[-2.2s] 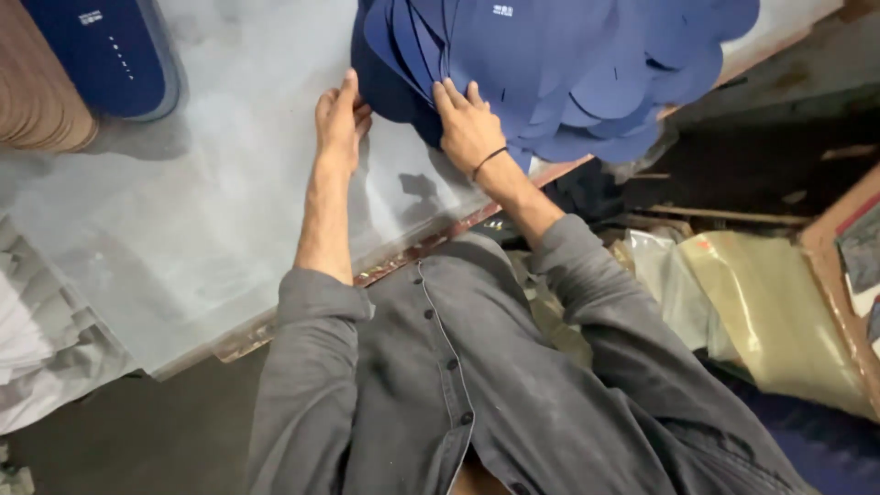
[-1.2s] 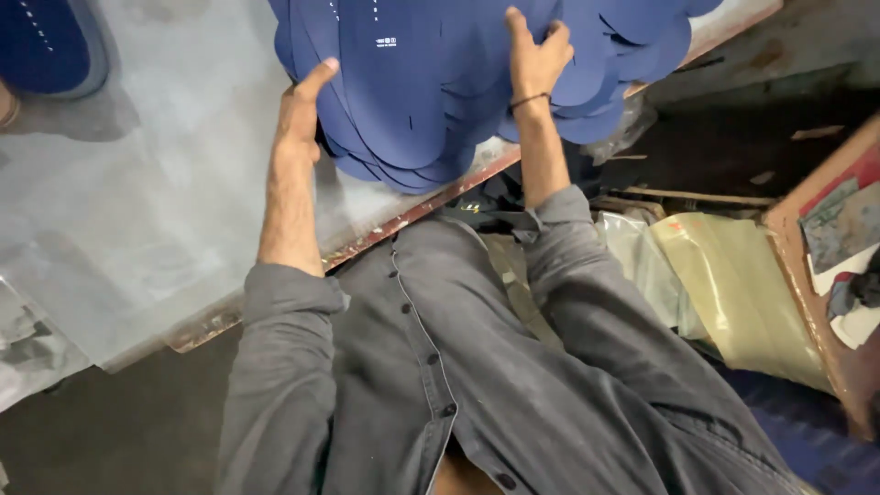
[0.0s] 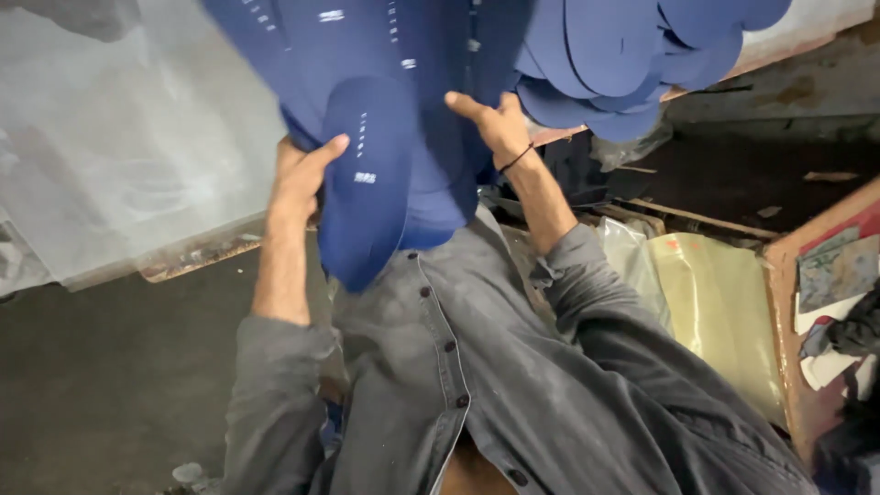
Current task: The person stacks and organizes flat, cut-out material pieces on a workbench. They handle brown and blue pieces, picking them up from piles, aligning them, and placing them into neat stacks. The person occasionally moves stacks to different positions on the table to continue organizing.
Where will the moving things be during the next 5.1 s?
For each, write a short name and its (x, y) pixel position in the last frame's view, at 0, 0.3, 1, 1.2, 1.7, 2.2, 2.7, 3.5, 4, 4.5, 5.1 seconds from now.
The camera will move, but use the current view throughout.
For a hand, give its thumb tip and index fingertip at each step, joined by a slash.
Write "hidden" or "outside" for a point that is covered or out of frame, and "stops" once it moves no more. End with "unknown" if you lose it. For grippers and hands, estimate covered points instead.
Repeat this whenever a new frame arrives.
bunch of blue insoles: (385, 117) (315, 119) (264, 151) (277, 140) (278, 135) (282, 138) (284, 137) (263, 159) (290, 181) (291, 181) (270, 119)
left hand: (341, 146)/(327, 123) (286, 165)/(275, 146) (245, 169)/(245, 160) (189, 171)/(242, 154) (221, 134)/(228, 119) (240, 130)/(243, 119) (271, 147)/(247, 128) (244, 188)/(226, 136) (257, 204)/(237, 164) (254, 213)/(169, 213) (248, 195)/(222, 162)
right hand: (456, 101)/(459, 98) (386, 123)/(389, 99) (415, 15)/(428, 23) (360, 97)/(371, 77) (308, 183)/(304, 109) (302, 141)/(302, 79) (302, 140)/(288, 74) (347, 143)/(293, 105) (348, 181)/(304, 130) (396, 189)/(412, 97) (325, 209)/(312, 91)

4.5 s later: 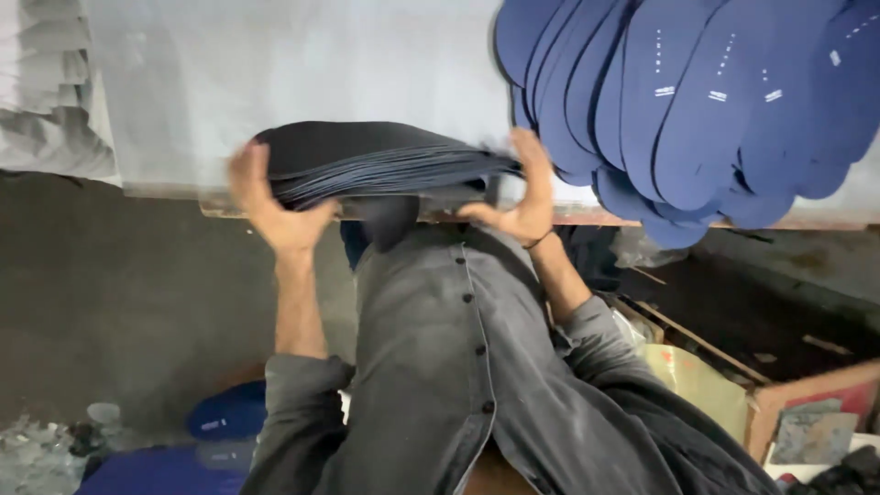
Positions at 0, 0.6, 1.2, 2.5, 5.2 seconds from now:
bunch of blue insoles: (378, 162) (388, 102) (387, 120) (396, 154) outside
loose pile of blue insoles: (681, 110) (681, 110) (681, 110) (681, 110) (658, 169)
left hand: (328, 178)/(260, 148) (330, 160)/(326, 123) (334, 160)/(344, 117) (346, 175)/(323, 136) (339, 189)/(331, 164)
right hand: (464, 205)/(514, 133) (402, 199)/(443, 95) (454, 123)/(430, 89) (465, 166)/(464, 117) (535, 98)/(555, 74)

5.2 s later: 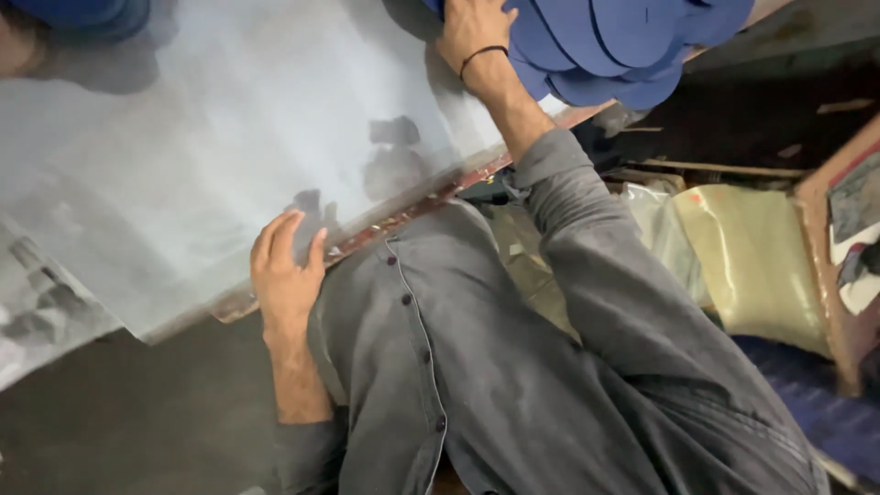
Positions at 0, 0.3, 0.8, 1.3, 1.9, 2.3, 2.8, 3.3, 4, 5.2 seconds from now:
bunch of blue insoles: hidden hidden (407, 67) (413, 62) (475, 62) (312, 121) (258, 187) (356, 153) (405, 147) (367, 180)
loose pile of blue insoles: (605, 41) (614, 32) (642, 54) (634, 54) (635, 42) (612, 61) (640, 60) (710, 68) stops
left hand: (321, 233)/(300, 216) (360, 225)/(337, 214) (385, 87)/(403, 84) (439, 99)/(419, 79) (458, 27)/(409, 9) (314, 152)/(276, 131) (284, 239)/(246, 230) (353, 192)/(315, 172) (375, 186)/(337, 165) (238, 236)/(236, 227)
right hand: (448, 33)/outside (466, 35)/outside (441, 146)/(439, 100) (639, 82)/(638, 80) (623, 42)/(634, 44) (633, 71)/(659, 65) (547, 98)/(558, 21) (529, 103)/(505, 85) (524, 35)/(550, 17) (531, 40)/(523, 29)

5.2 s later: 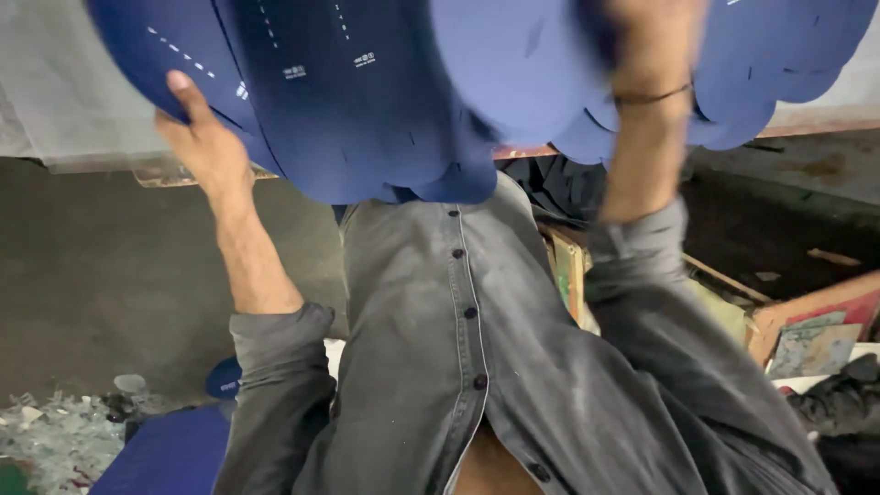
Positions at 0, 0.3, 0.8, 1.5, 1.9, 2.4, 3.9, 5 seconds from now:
bunch of blue insoles: (344, 89) (378, 76) (377, 86) (383, 89) (381, 88) (383, 88) (362, 101) (319, 101)
left hand: (177, 79)/(188, 77) (123, 55)/(123, 49) (222, 71)/(193, 41) (1, 130)/(14, 94) (341, 86)/(350, 106) (327, 124)/(314, 143) (267, 142)/(276, 163) (326, 171)/(275, 111)
right hand: (569, 22)/(568, 11) (465, 81)/(498, 34) (559, 2)/outside (464, 147)/(504, 101) (443, 115)/(440, 88) (469, 124)/(487, 100) (419, 24)/outside (360, 118)/(343, 64)

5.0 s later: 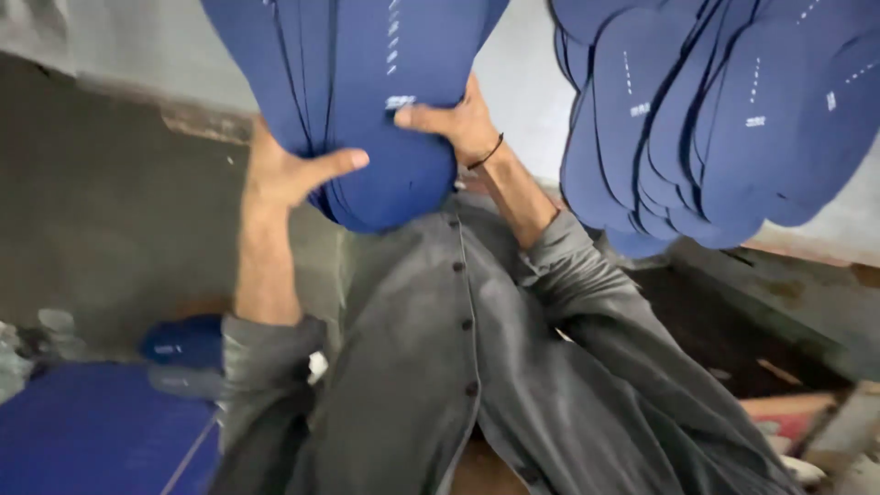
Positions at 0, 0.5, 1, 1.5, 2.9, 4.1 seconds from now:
bunch of blue insoles: (371, 96) outside outside (399, 44) (364, 44) outside
left hand: (360, 162)/(328, 93) (373, 85)/outside (362, 111)/(370, 44) (351, 137)/(334, 80) (372, 144)/(290, 51) (193, 99)/(179, 72)
right hand: (404, 123)/(401, 70) (481, 117)/(558, 29) (461, 93)/(430, 39) (466, 166)/(497, 94) (477, 138)/(516, 59) outside

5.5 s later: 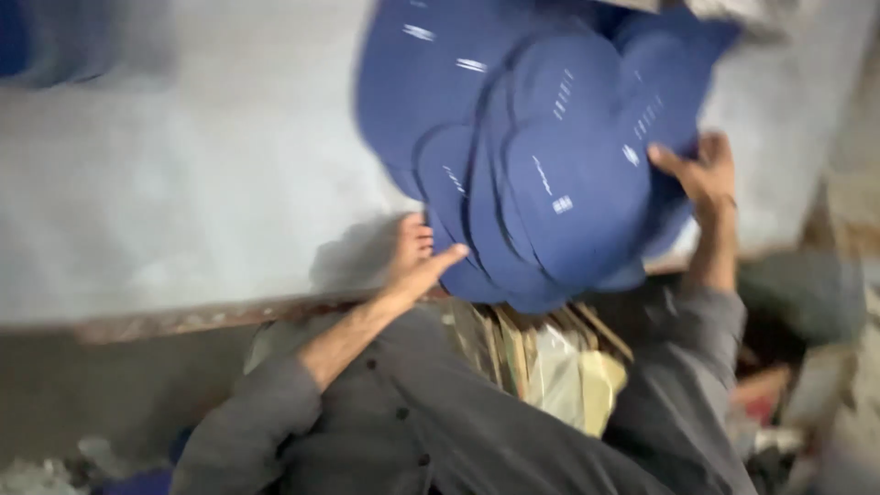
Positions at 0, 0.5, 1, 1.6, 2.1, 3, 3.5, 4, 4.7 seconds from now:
bunch of blue insoles: hidden hidden (512, 87) (531, 177) (494, 142) (169, 230) (29, 321) (107, 276) (89, 244)
loose pile of blue insoles: (536, 151) (457, 148) (428, 173) (340, 201) (339, 198) (346, 187) stops
left hand: (460, 249)/(421, 216) (432, 214)/(380, 182) (364, 228)/(335, 209) (284, 218)/(262, 210) (281, 221)/(253, 217) (125, 233)/(119, 210) (52, 328)/outside (105, 304)/(72, 277) (73, 289)/(24, 261)

